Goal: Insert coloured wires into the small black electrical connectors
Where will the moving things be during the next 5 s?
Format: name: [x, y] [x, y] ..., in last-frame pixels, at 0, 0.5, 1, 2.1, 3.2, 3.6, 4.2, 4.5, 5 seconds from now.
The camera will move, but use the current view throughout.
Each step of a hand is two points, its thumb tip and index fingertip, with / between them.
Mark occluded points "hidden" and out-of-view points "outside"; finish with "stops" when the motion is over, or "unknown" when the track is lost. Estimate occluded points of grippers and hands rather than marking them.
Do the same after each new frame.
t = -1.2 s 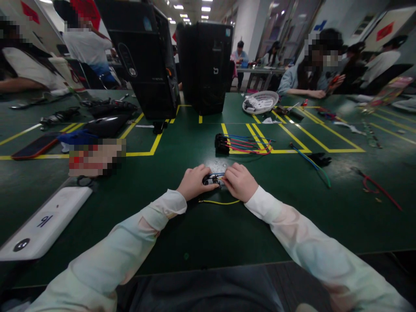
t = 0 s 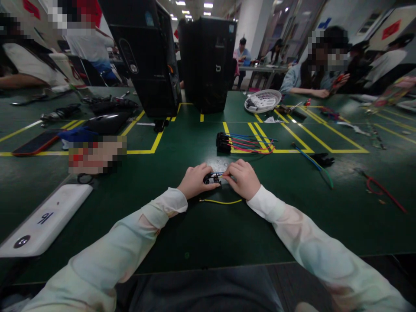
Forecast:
yellow wire with metal terminal: [224, 176] [224, 176] [224, 175] [225, 178] [226, 176] [226, 174] [226, 174] [227, 176] [232, 170]
right hand: [223, 177]/[227, 178] [223, 176]/[227, 178] [222, 175]/[225, 175] [224, 178]/[229, 180] [227, 178]/[227, 180] [228, 175]/[228, 178] [228, 174]/[228, 177] [229, 176]/[231, 180] [232, 170]/[236, 174]

